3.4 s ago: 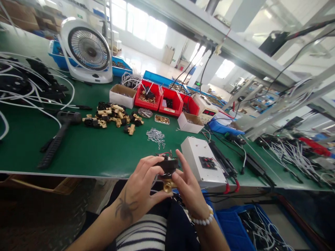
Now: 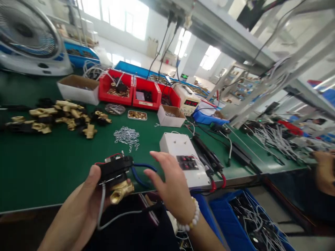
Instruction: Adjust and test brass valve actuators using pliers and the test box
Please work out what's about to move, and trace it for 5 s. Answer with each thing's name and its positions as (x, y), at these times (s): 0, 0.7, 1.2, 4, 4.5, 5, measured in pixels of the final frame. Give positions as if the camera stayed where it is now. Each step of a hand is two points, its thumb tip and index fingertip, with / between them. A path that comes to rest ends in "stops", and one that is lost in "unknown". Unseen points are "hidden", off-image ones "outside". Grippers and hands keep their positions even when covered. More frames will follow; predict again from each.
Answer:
black actuator with brass valve: (116, 176) (98, 175) (105, 177) hidden (102, 167) (107, 166)
blue-handled pliers: (140, 171) (145, 177) (180, 176) (138, 170) (145, 172) (128, 175)
left hand: (104, 175)/(120, 160) (78, 162)/(103, 159) (84, 166)/(111, 161) unknown
right hand: (150, 168)/(152, 152) (143, 187)/(141, 177) (160, 177)/(156, 170) (118, 200)/(139, 164) (148, 182)/(143, 171) (135, 170)/(127, 168)

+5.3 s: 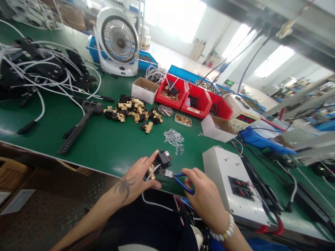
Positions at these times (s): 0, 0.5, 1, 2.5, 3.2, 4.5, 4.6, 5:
black actuator with brass valve: (160, 163) (161, 162) (160, 164) (173, 172) (189, 189) (198, 205) (197, 204) (196, 202)
blue-handled pliers: (179, 179) (195, 180) (181, 180) (190, 174) hidden (201, 176) stops
left hand: (158, 180)/(157, 150) (158, 180)/(158, 150) (163, 179)/(158, 148) (174, 165)/(169, 156) (183, 178)/(176, 158) (194, 190)/(193, 177) (192, 187)/(195, 178) (189, 184)/(192, 175)
right hand: (191, 179)/(182, 175) (193, 176)/(185, 171) (184, 180)/(178, 176) (185, 176)/(192, 170) (200, 194)/(199, 170) (229, 153)/(228, 161) (230, 152)/(229, 162) (224, 157)/(223, 157)

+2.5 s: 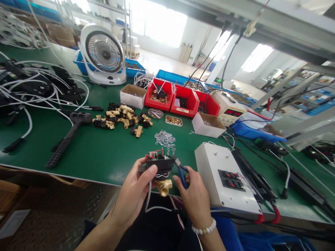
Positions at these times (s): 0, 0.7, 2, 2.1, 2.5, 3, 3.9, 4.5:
black actuator with brass valve: (159, 171) (173, 185) (182, 199) (181, 199) (180, 196) (180, 196) (179, 197) (175, 193)
left hand: (158, 163)/(156, 156) (164, 175)/(162, 158) (175, 185)/(179, 174) (173, 183)/(180, 174) (171, 180)/(178, 172) (171, 179)/(177, 172) (170, 180)/(177, 175) (162, 174)/(179, 179)
right hand: (176, 175)/(183, 168) (182, 188)/(183, 166) (216, 148)/(217, 156) (216, 147)/(218, 156) (212, 151)/(212, 152) stops

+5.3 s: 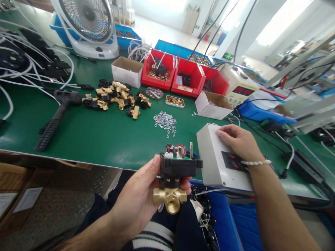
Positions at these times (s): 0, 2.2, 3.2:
black actuator with brass valve: (175, 176) (170, 167) (176, 173)
left hand: (162, 156)/(183, 165) (172, 161)/(165, 144) (164, 158)/(170, 153)
right hand: (217, 132)/(218, 133) (218, 123)/(218, 130) (217, 129)/(218, 132)

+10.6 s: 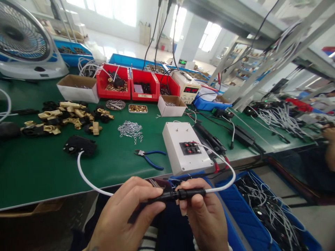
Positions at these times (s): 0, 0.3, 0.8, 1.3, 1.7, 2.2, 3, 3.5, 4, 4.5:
black actuator with white cable: (80, 146) (80, 146) (80, 146) (94, 151) (108, 156) (137, 175) (135, 193) (133, 192) (120, 178) (124, 160)
white test cable with black connector: (195, 193) (195, 193) (176, 196) (155, 192) (155, 192) hidden hidden hidden hidden hidden
left hand: (158, 199)/(162, 196) (159, 201)/(162, 197) (144, 187)/(144, 180) unknown
right hand: (197, 195)/(184, 188) (192, 197)/(182, 190) (175, 199)/(167, 206) (189, 136)/(188, 130) (177, 131)/(177, 129) (130, 209)/(143, 156) (130, 219)/(142, 169) (128, 215)/(136, 170) (118, 195)/(124, 164) (120, 161)/(132, 146)

